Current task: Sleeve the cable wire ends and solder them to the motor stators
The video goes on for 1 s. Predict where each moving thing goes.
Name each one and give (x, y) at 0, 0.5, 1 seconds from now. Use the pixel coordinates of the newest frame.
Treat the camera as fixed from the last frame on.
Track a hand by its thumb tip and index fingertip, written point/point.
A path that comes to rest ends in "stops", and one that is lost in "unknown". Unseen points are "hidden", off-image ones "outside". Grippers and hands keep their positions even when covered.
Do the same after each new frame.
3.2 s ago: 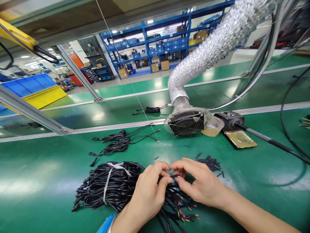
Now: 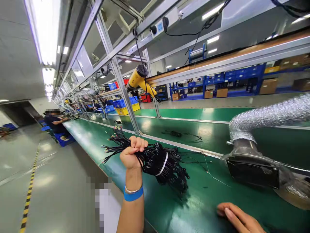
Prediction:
large bundle of black cables: (154, 161) (165, 165) (179, 186)
white bundle tie: (164, 164) (172, 183) (177, 196)
left hand: (138, 148)/(132, 148) (158, 145)/(153, 147) (166, 142)/(166, 148)

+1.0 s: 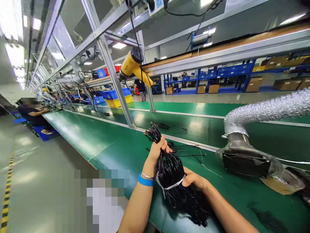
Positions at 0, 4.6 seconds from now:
large bundle of black cables: (173, 178) (209, 160)
white bundle tie: (172, 186) (247, 196)
left hand: (165, 136)/(164, 142) (212, 211)/(204, 171)
right hand: (182, 183)/(174, 177) (273, 176)/(278, 175)

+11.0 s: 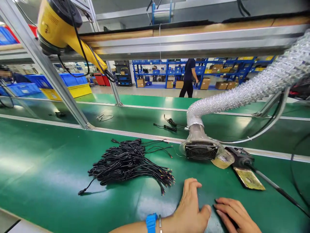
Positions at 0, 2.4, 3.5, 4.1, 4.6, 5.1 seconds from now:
handful of short black sleeves: hidden hidden (193, 202) (197, 208) (215, 208) (234, 207)
right hand: (219, 214)/(215, 206) (203, 198)/(206, 206) (201, 199)/(191, 186) (224, 222)/(222, 187) (211, 211)/(206, 205) (241, 206)/(235, 200)

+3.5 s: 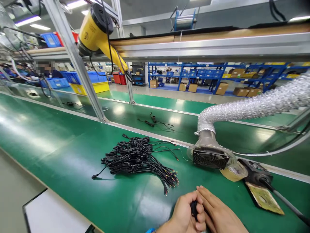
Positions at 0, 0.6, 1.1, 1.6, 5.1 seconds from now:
handful of short black sleeves: (194, 208) (193, 216) (213, 219) (233, 222) hidden
left hand: (196, 192)/(199, 200) (204, 200)/(202, 210) unknown
right hand: (203, 208)/(194, 193) outside/(229, 201) (213, 222)/(208, 215) (248, 225)/(242, 217) unknown

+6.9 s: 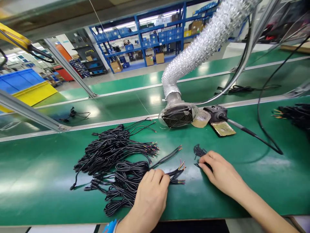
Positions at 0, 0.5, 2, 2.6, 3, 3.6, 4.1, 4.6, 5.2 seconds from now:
small bunch of coiled black cables: (128, 185) (127, 185) (130, 182) (129, 183) (129, 183) (129, 183) (128, 183) (132, 177) (130, 181)
short black sleeve: hidden (194, 179) (194, 179) (186, 179) (188, 181) (188, 182) (188, 182) (186, 185) (181, 184)
left hand: (162, 183)/(167, 184) (172, 185)/(178, 183) (175, 183)/(175, 186) (174, 182)/(176, 186) (174, 183)/(175, 187) stops
right hand: (202, 163)/(201, 165) (203, 164)/(202, 167) (198, 177)/(196, 176) (194, 179)/(188, 181) (193, 180)/(186, 174) (194, 180)/(186, 173) (194, 181)/(186, 173) (194, 185)/(184, 176) (218, 160)/(219, 163)

